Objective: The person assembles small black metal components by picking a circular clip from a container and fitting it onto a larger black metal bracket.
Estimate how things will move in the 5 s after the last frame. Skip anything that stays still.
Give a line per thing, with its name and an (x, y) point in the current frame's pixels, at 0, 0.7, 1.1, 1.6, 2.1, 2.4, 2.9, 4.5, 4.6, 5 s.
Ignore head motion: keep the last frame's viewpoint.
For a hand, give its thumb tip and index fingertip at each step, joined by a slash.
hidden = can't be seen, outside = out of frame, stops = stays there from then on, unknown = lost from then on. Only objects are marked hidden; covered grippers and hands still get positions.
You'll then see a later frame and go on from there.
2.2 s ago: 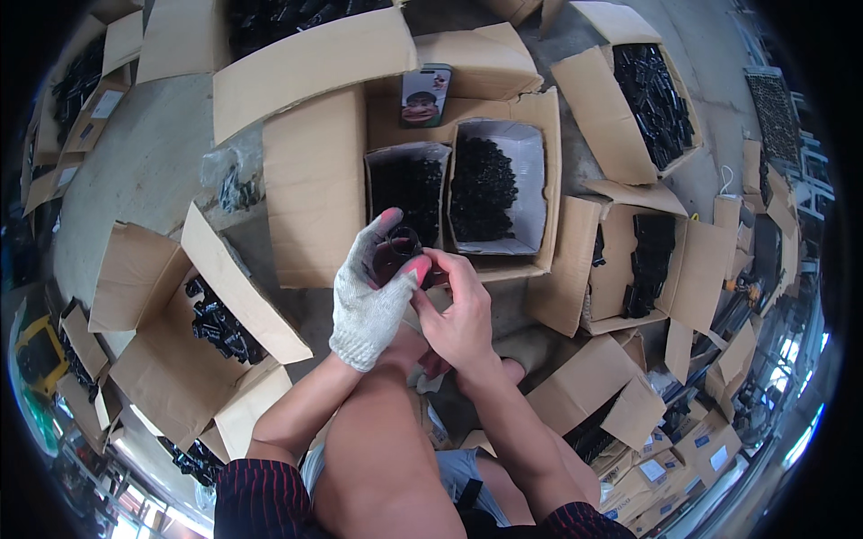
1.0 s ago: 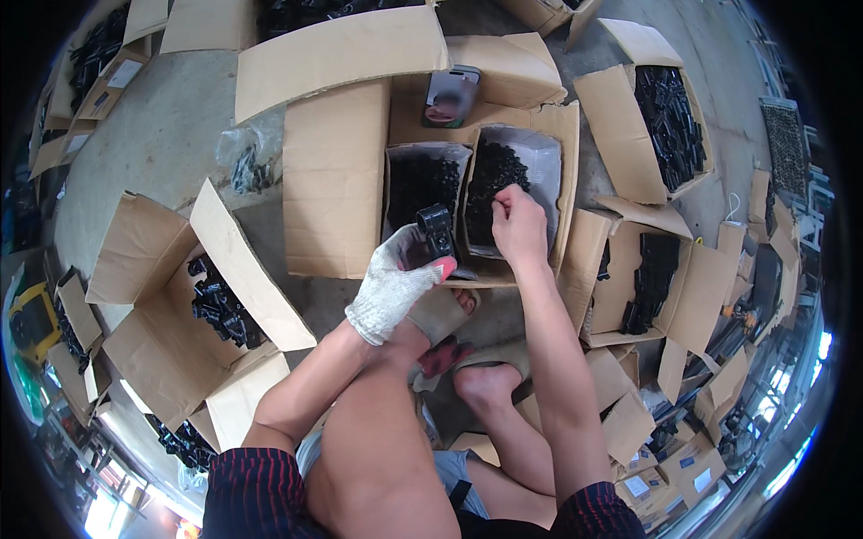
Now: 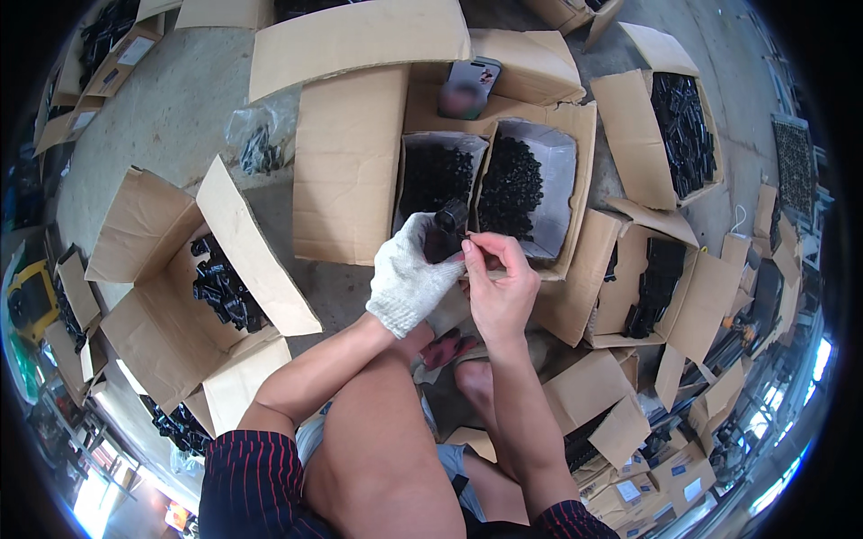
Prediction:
black metal clamp bracket: (448, 228) (451, 227) (451, 227) (452, 227) (457, 231) (452, 232) (448, 242) (166, 316) (156, 315) hidden
left hand: (470, 256)/(443, 232) (469, 252)/(443, 222) (470, 253)/(444, 224) (472, 255)/(446, 226) (475, 254)/(448, 224) (472, 252)/(447, 221) (465, 270)/(451, 244) (166, 325)/(169, 289) (160, 321)/(163, 293) (197, 284)/(187, 283)
right hand: (468, 243)/(475, 239) (472, 248)/(475, 238) (475, 250)/(475, 237) (477, 249)/(476, 237) (471, 245)/(482, 246) (472, 247)/(482, 248) (466, 259)/(482, 257) (639, 289)/(648, 289) stops

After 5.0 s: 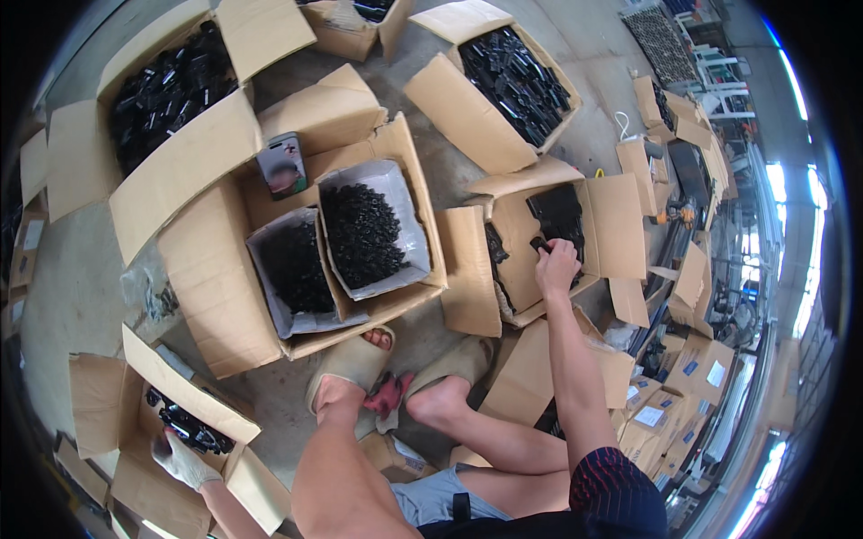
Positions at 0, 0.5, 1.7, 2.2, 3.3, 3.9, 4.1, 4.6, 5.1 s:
black metal clamp bracket: (543, 248) (365, 351) (335, 319) (345, 318) (316, 347) (255, 335) (260, 328) (299, 333) (315, 342)
left hand: (162, 431)/(154, 433) (366, 371)/(357, 321) (353, 358)/(328, 292) (356, 370)/(328, 297) (327, 376)/(291, 311) (264, 351)/(235, 308) (268, 348)/(233, 303) (316, 362)/(274, 301) (332, 386)/(298, 319)
right hand: (540, 247)/(551, 240) (379, 343)/(370, 328) (341, 328)/(347, 297) (343, 333)/(352, 298) (336, 300)/(336, 287) (297, 276)/(295, 268) (298, 298)/(292, 290) (320, 330)/(315, 324) (337, 347)/(349, 333)

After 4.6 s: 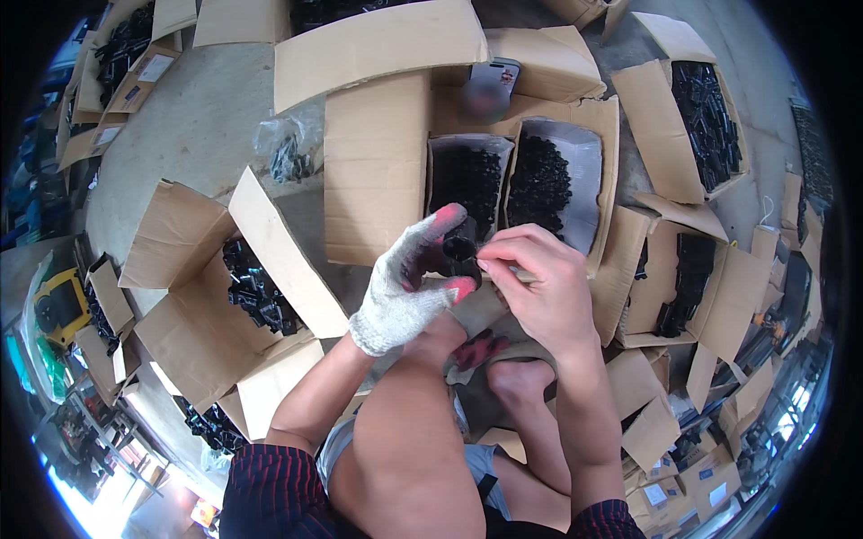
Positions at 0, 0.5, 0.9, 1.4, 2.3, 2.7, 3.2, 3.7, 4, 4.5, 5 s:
black metal clamp bracket: (461, 255) (481, 271) (484, 248) (473, 225) (479, 227) (480, 228) (482, 226) (483, 223) (486, 224) (483, 226) (468, 222)
left hand: (463, 291)/(446, 211) (468, 322)/(468, 240) (474, 281)/(464, 212) (465, 240)/(467, 224) (475, 245)/(465, 228) (479, 245)/(468, 230) (484, 251)/(472, 236) (490, 250)/(476, 228) (490, 254)/(472, 216) (485, 259)/(470, 219) (472, 262)/(461, 220)
right hand: (489, 261)/(488, 253) (499, 286)/(523, 277) (484, 261)/(504, 248) (529, 207)/(536, 202) (540, 211)/(540, 203) (539, 226)/(534, 220) (504, 237)/(507, 227) (504, 239)/(508, 228) (506, 236)/(508, 236) (497, 244)/(505, 249) (492, 246)/(504, 257)

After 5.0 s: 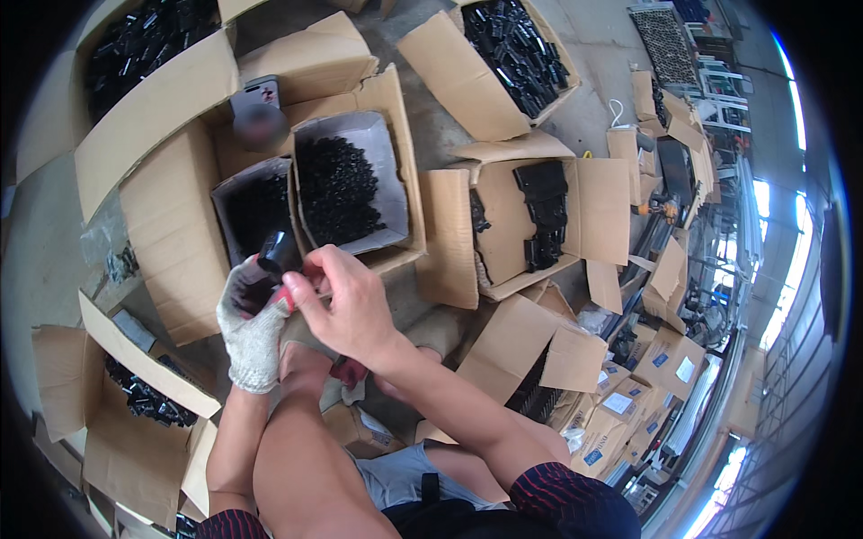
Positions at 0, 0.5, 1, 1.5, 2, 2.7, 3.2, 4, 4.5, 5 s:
black metal clamp bracket: (275, 257) (303, 263) (100, 372) (138, 400) hidden hidden hidden hidden hidden hidden
black metal clamp bracket: hidden hidden hidden hidden (503, 249) (356, 279) (330, 297) (300, 300) (272, 319) (255, 308)
left hand: (292, 295)/(269, 258) (309, 300)/(288, 263) (112, 395)/(98, 375) (145, 388)/(133, 386) (376, 333)/(356, 261) (337, 314)/(333, 269) (329, 335)/(322, 274) (306, 339)/(278, 286) (283, 339)/(253, 293) (268, 324)/(231, 280)
right hand: (294, 275)/(315, 279) (323, 274)/(334, 291) (477, 252)/(488, 255) (495, 271)/(500, 257) (525, 265)/(521, 249) (368, 283)/(369, 252) (337, 306)/(343, 271) (297, 229)/(296, 220) (280, 245)/(273, 234) (276, 243)/(272, 238)

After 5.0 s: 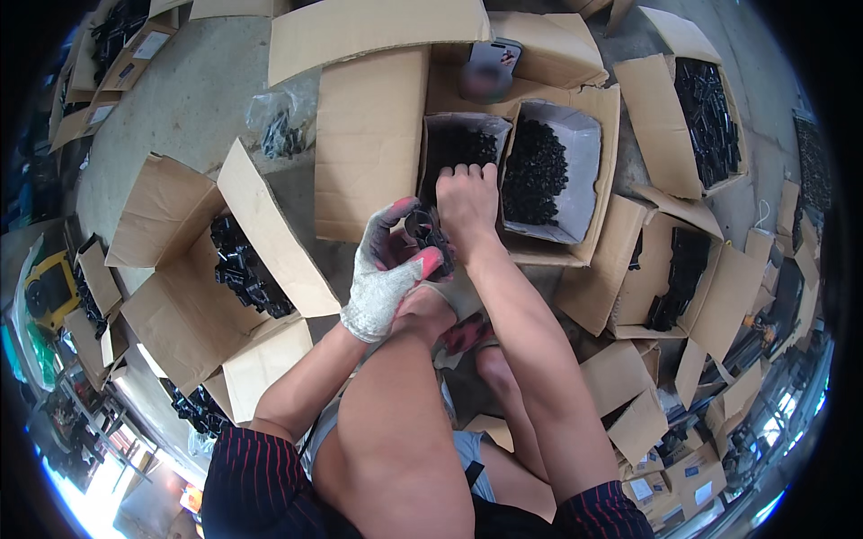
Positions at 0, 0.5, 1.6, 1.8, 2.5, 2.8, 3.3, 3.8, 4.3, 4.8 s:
black metal clamp bracket: (427, 237) (431, 225) (466, 236) (466, 239) (464, 200) stops
left hand: (436, 258)/(412, 202) (437, 246)/(411, 189) (463, 262)/(471, 209) (462, 263)/(474, 210) (459, 215)/(455, 198) (462, 218)/(454, 199) (463, 221)/(455, 200) (471, 227)/(453, 193) (463, 227)/(442, 184) (467, 224)/(445, 185)
right hand: (453, 191)/(449, 185) (475, 220)/(472, 216) (472, 247)/(479, 233) (470, 245)/(483, 229) (528, 177)/(532, 173) (517, 177)/(519, 170) (518, 198)/(512, 187) (482, 220)/(486, 207) (474, 211)/(479, 200) (480, 207)/(483, 206)

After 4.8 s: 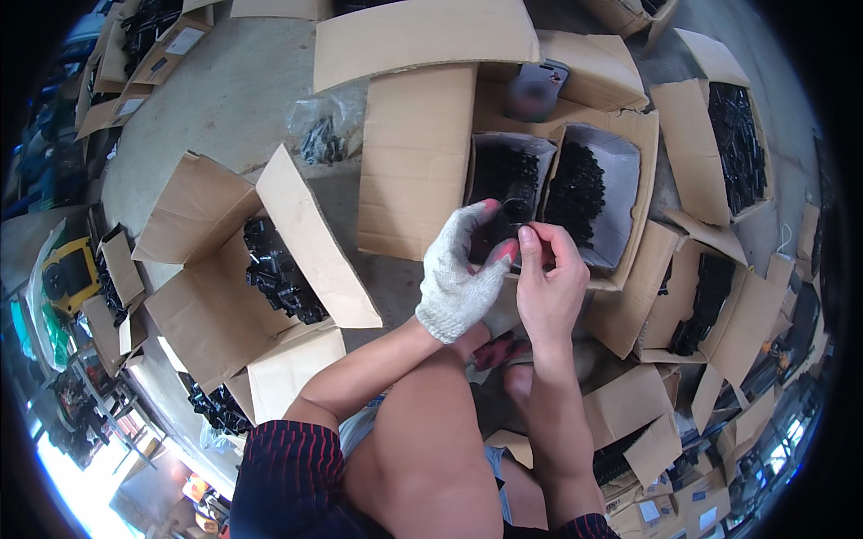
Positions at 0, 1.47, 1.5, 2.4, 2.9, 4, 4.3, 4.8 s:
black metal clamp bracket: (507, 225) (504, 225) (505, 225) (504, 226) (505, 229) (620, 296) hidden hidden
left hand: (510, 245)/(490, 205) (508, 252)/(490, 212) (508, 252)/(490, 212) (511, 255)/(490, 211) (511, 254)/(493, 212) (603, 340)/(604, 281) outside/(740, 513) unknown
right hand: (524, 229)/(526, 228) (521, 237)/(527, 231) (520, 238)/(527, 231) (519, 245)/(529, 231) (526, 240)/(529, 232) (623, 326)/(633, 313) unknown

